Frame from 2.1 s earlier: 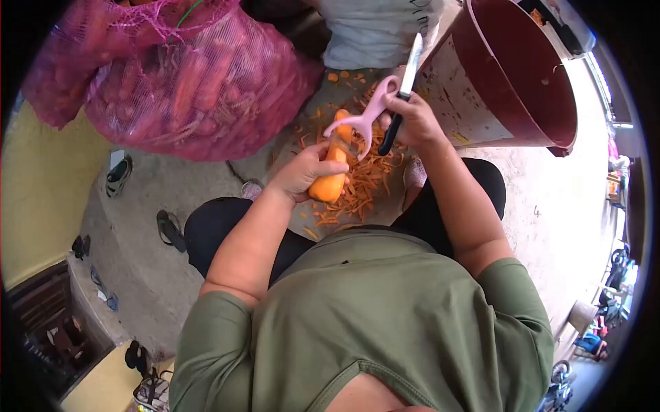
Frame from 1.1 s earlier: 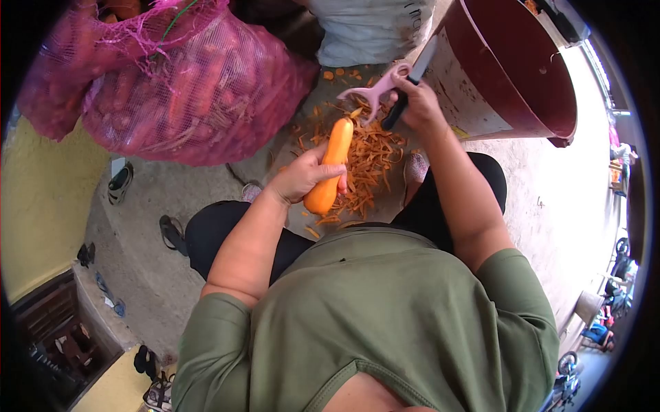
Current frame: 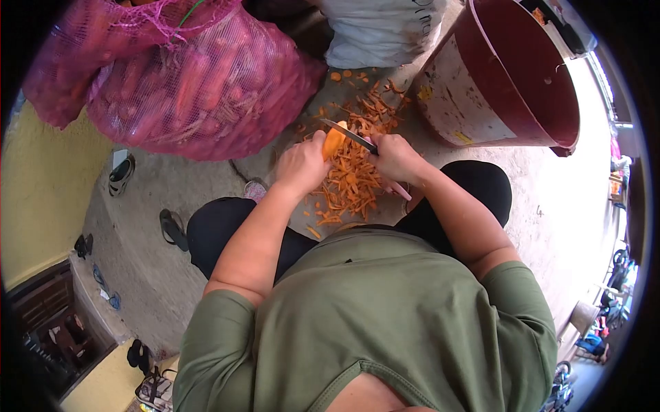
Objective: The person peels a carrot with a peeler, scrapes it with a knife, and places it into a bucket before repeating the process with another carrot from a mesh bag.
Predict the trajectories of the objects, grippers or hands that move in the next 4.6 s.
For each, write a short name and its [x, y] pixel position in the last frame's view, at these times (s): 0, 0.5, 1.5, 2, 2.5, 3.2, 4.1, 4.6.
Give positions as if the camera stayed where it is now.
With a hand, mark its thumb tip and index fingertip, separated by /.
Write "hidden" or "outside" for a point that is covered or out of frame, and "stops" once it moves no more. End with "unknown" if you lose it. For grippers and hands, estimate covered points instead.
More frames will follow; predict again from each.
orange carrot: [332, 144] [352, 157] [347, 144] [338, 142] [338, 148] [345, 162] [338, 149] [331, 153]
pink Y-shaped peeler: [393, 185] [384, 181] [364, 170] [396, 183] [385, 187] [385, 186] [385, 194] [381, 181]
black-handled knife: [358, 139] [362, 135] [372, 127] [361, 134] [353, 140] [351, 142] [356, 147] [366, 149]
left hand: [326, 161]/[318, 142] [341, 172]/[338, 154] [351, 167]/[346, 137] [346, 162]/[333, 145] [337, 165]/[324, 150] [347, 181]/[350, 169] [345, 165]/[334, 150] [346, 162]/[344, 152]
right hand: [371, 155]/[375, 150] [366, 160]/[370, 158] [362, 141]/[357, 139] [380, 153]/[386, 159] [366, 163]/[373, 164] [367, 156]/[372, 156] [368, 168]/[372, 165] [367, 162]/[368, 157]

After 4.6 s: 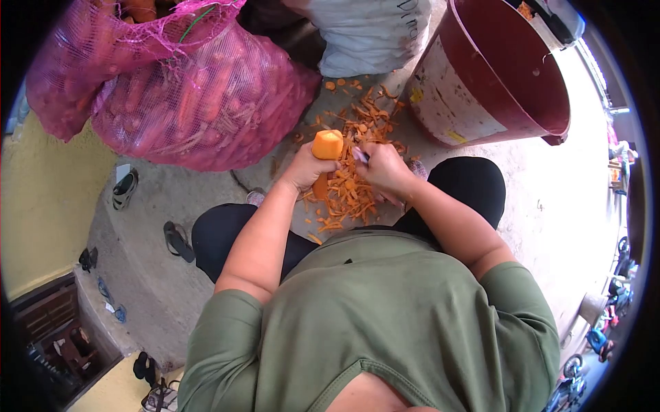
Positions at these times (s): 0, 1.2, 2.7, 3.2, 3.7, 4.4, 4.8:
orange carrot: hidden hidden hidden [253, 79] [335, 165] [331, 166] [333, 160]
pink Y-shaped peeler: [375, 180] [385, 178] [388, 177] [377, 138] [356, 142] [369, 112] [345, 156]
black-handled knife: [359, 150] [374, 146] hidden [391, 114] [382, 116] [401, 101] [368, 126]
left hand: [340, 164]/[338, 155] [340, 152]/[338, 145] outside [240, 119]/[268, 86] [321, 147]/[346, 156] [319, 150]/[342, 158] [324, 144]/[350, 147]
right hand: [361, 163]/[362, 158] [373, 158]/[377, 156] [371, 164]/[374, 161] [377, 120]/[376, 118] [366, 112]/[363, 115] [386, 92]/[386, 95] [352, 128]/[353, 132]

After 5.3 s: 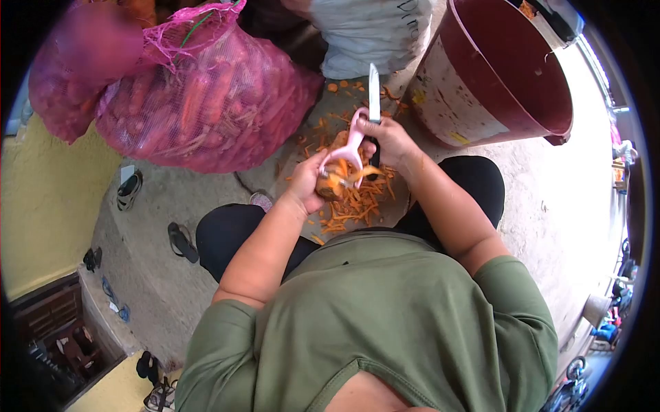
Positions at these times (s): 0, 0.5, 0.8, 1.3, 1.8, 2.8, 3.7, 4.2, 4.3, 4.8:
orange carrot: [335, 172] [338, 181] [337, 186] [344, 194] [344, 196] [343, 203] [347, 197] [348, 198] [343, 194] [346, 193]
pink Y-shaped peeler: [351, 148] [360, 137] [375, 139] [388, 132] [385, 140] [364, 167] [383, 132] [390, 127] [388, 126] [379, 136]
black-handled knife: [374, 118] [391, 118] [413, 120] [423, 124] [416, 128] [393, 138] [416, 124] [420, 121] [422, 121] [415, 123]
left hand: [326, 151]/[348, 155] [327, 158]/[348, 167] [327, 165]/[347, 173] [336, 175]/[354, 182] [334, 174]/[358, 182] [334, 173]/[357, 182] [338, 177]/[358, 186] [339, 177]/[360, 188] [333, 174]/[354, 183] [340, 172]/[358, 178]
right hand: [360, 120]/[361, 122] [373, 113]/[374, 112] [396, 114]/[395, 114] [409, 114]/[406, 116] [404, 118]/[402, 121] [379, 136]/[378, 137] [402, 113]/[402, 116] [408, 109]/[407, 110] [408, 111]/[405, 112] [397, 116]/[398, 117]

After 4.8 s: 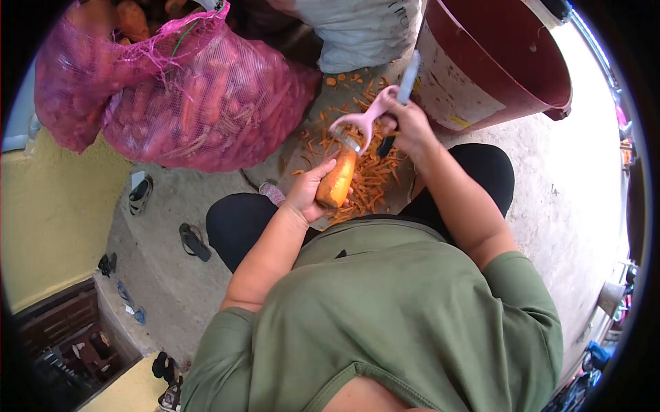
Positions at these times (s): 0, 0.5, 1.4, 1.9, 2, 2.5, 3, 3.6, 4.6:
pink Y-shaped peeler: [366, 119] [354, 151] [359, 133] [357, 135] [375, 113] [361, 132] [351, 164] [368, 123] [362, 131]
black-handled knife: [401, 104] [383, 119] [388, 110] [386, 110] [406, 100] [392, 106] [375, 124] [398, 105] [389, 110]
right hand: [383, 98]/[383, 100] [366, 121]/[364, 122] [371, 108]/[370, 111] [369, 109]/[370, 110] [385, 95]/[386, 96] [373, 104]/[374, 105] [362, 130]/[361, 129] [381, 99]/[380, 101] [374, 107]/[373, 109]

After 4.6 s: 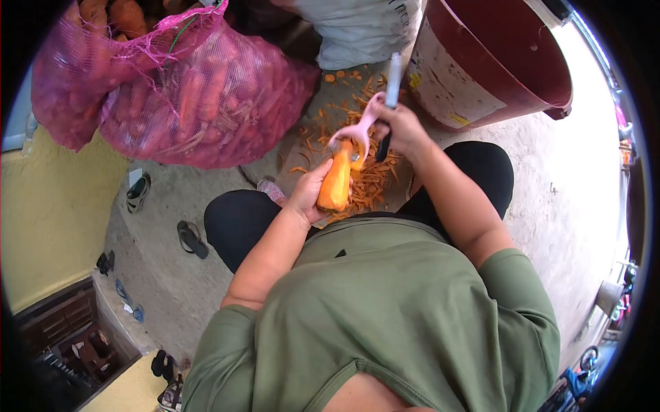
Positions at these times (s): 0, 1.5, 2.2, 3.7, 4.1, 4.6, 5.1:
orange carrot: [336, 179] [323, 162] [330, 163] [346, 155] [336, 152] stops
pink Y-shaped peeler: [362, 128] [362, 144] [358, 146] hidden [361, 138] [364, 149] [352, 144]
black-handled knife: [390, 107] hidden [347, 148] [353, 123] [350, 136] [349, 143] [348, 149]
left hand: [330, 160]/[349, 163] [333, 172]/[326, 153] [338, 176]/[325, 162] [350, 189]/[348, 166] [348, 168]/[336, 149] [337, 169]/[323, 151] [345, 170]/[335, 151]
right hand: [374, 103]/[373, 105] [363, 144]/[370, 148] [358, 147]/[364, 149] [354, 146]/[353, 142] [360, 143]/[366, 141] [368, 152]/[373, 153] [353, 145]/[359, 147]

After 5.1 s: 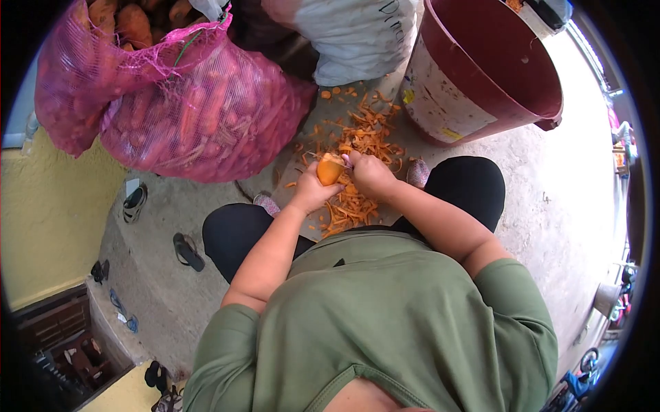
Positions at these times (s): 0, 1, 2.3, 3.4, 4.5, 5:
orange carrot: [329, 171] [333, 173] [326, 178] [358, 191] [365, 181] [512, 62]
pink Y-shaped peeler: [348, 161] [376, 202] [356, 161] [385, 201] hidden [376, 173]
black-handled knife: [343, 166] [339, 165] [347, 161] [367, 152] hidden hidden
left hand: [341, 186]/[331, 168] [340, 186]/[327, 170] [339, 180]/[337, 164] [367, 197]/[372, 173] [388, 174]/[383, 163] outside
right hand: [348, 162]/[355, 164] [351, 173]/[357, 175] [356, 168]/[363, 168] [369, 173]/[373, 174] [373, 188]/[380, 189] [373, 171]/[381, 178]

